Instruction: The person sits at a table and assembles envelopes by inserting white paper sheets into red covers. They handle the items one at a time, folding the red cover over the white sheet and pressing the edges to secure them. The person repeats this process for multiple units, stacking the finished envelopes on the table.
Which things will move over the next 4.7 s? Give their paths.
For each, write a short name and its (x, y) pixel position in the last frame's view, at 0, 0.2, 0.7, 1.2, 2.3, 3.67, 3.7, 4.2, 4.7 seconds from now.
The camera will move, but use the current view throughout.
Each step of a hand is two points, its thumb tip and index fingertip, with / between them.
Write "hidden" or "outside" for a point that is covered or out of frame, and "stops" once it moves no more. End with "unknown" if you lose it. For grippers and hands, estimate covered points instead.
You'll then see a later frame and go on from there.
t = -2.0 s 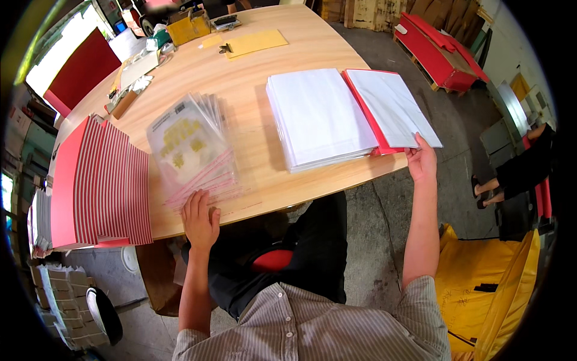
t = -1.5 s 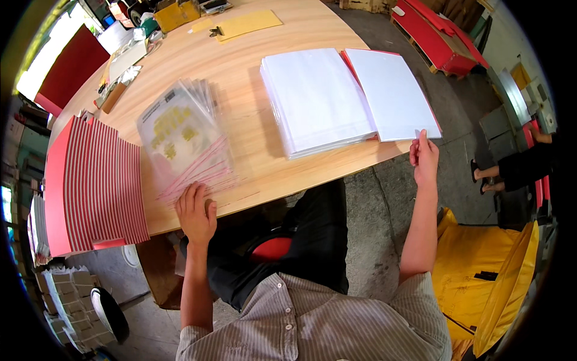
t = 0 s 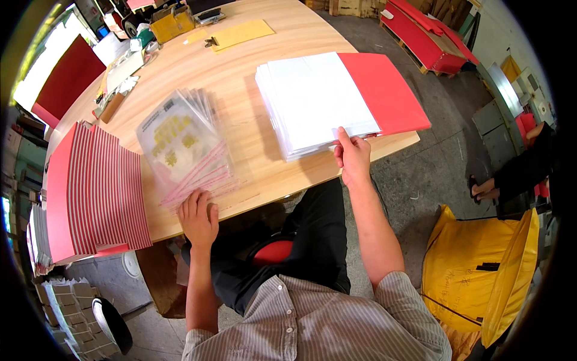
clear plastic bag with gold print: (178, 143) (178, 143) (178, 143) (178, 143) (178, 143) (205, 167) stops
right hand: (340, 128)/(338, 144) (338, 133)/(336, 150) (351, 133)/(346, 149) (407, 116)/(420, 125) (235, 210)/(229, 186) (257, 171)/(252, 154) (258, 170)/(253, 155) (258, 171)/(255, 163) (266, 173)/(263, 162)

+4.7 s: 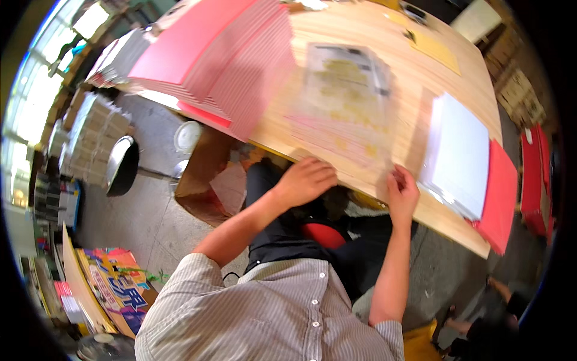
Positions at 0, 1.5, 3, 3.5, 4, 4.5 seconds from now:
bunch of red paper sheets: (189, 38) (199, 39) (195, 16) outside (361, 156) (360, 145)
left hand: (329, 186)/(332, 178) (167, 77)/(178, 59) (148, 43)/(152, 30) outside (300, 127)/(306, 117) (315, 124)/(315, 110)
right hand: (390, 175)/(394, 165) (387, 180)/(391, 167) (389, 177)/(394, 165) (461, 201)/(466, 166) (401, 215)/(403, 191) (391, 181)/(399, 161)

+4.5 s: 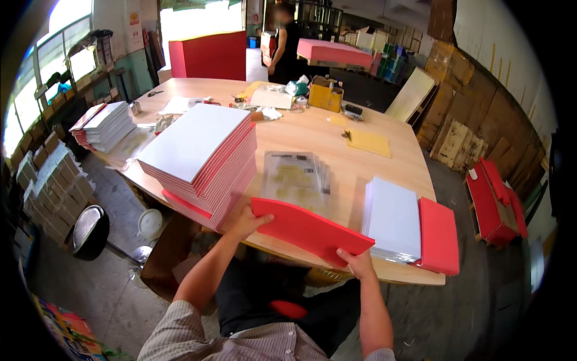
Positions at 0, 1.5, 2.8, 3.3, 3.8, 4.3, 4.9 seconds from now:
bunch of red paper sheets: (309, 231) (312, 286) (312, 318) (307, 320) (310, 317) (322, 317) (310, 325)
clear plastic bag with gold print: (298, 191) (298, 191) (299, 223) (300, 226) (299, 231) stops
left hand: (273, 217)/(273, 207) (274, 276)/(277, 263) (274, 261)/(277, 257) (275, 265)/(279, 264) (274, 273)/(278, 266) (272, 275)/(276, 269) (278, 267)/(285, 261)
right hand: (336, 251)/(341, 236) (349, 310)/(351, 300) (351, 335)/(353, 322) (346, 334)/(347, 323) (349, 334)/(350, 323) (357, 338)/(360, 327) (351, 340)/(351, 328)

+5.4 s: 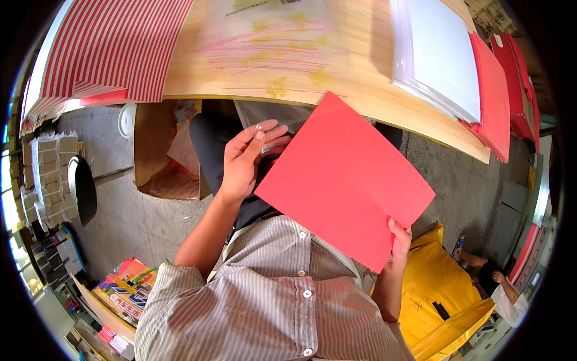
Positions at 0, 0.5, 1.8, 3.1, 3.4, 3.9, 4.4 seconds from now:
bunch of red paper sheets: (346, 179) (357, 172) (359, 176) (350, 170) (350, 167) (340, 166) (345, 174)
clear plastic bag with gold print: (285, 63) (277, 70) (282, 73) (276, 66) (273, 71) (267, 73) (274, 78)
left hand: (259, 132)/(274, 122) (262, 150)/(276, 140) (281, 158)/(287, 141) (294, 148)/(297, 142) (298, 152)/(300, 145) (324, 141)/(327, 135) (328, 141)/(332, 135)
right hand: (391, 221)/(393, 201) (392, 220)/(400, 203) (391, 226)/(398, 211) (384, 221)/(388, 204) (383, 218)/(386, 201) (375, 219)/(379, 201) (381, 226)/(385, 208)

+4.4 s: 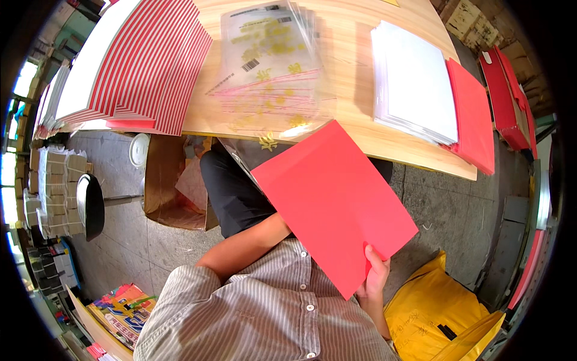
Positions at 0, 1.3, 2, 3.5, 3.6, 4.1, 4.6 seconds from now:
bunch of red paper sheets: (335, 203) (336, 172) (330, 152) (325, 89) (323, 85) (308, 89) (306, 88)
clear plastic bag with gold print: (275, 122) (312, 138) (321, 137) (326, 92) (324, 89) (308, 94) (306, 94)
left hand: (321, 176)/(325, 171) (326, 201)/(337, 193) (327, 193)/(333, 180) (325, 164)/(329, 151) (321, 160)/(325, 146) (306, 157)/(311, 152) (318, 154)/(322, 149)
right hand: (369, 247)/(373, 231) (360, 215)/(363, 202) (359, 210)/(358, 201) (341, 142)/(346, 128) (339, 139)/(344, 125) (319, 137)/(322, 126) (318, 139)/(317, 128)

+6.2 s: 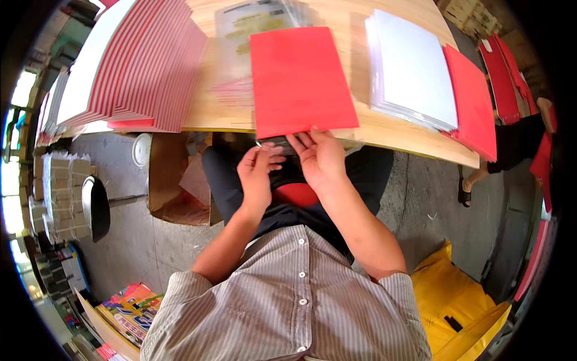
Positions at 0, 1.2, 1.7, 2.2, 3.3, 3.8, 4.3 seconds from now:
thin adhesive backing strip: hidden hidden hidden (308, 144) (246, 168) hidden hidden
left hand: (264, 147)/(270, 145) (296, 136)/(299, 124) (344, 153)/(349, 142) (347, 149)/(345, 144) (233, 194)/(236, 195) (182, 190)/(181, 190) (169, 203)/(151, 190)
right hand: (314, 128)/(310, 119) (335, 154)/(331, 148) (358, 146)/(345, 145) (358, 145)/(345, 149) (357, 146)/(351, 149) (364, 143)/(360, 145) (360, 144)/(354, 147)

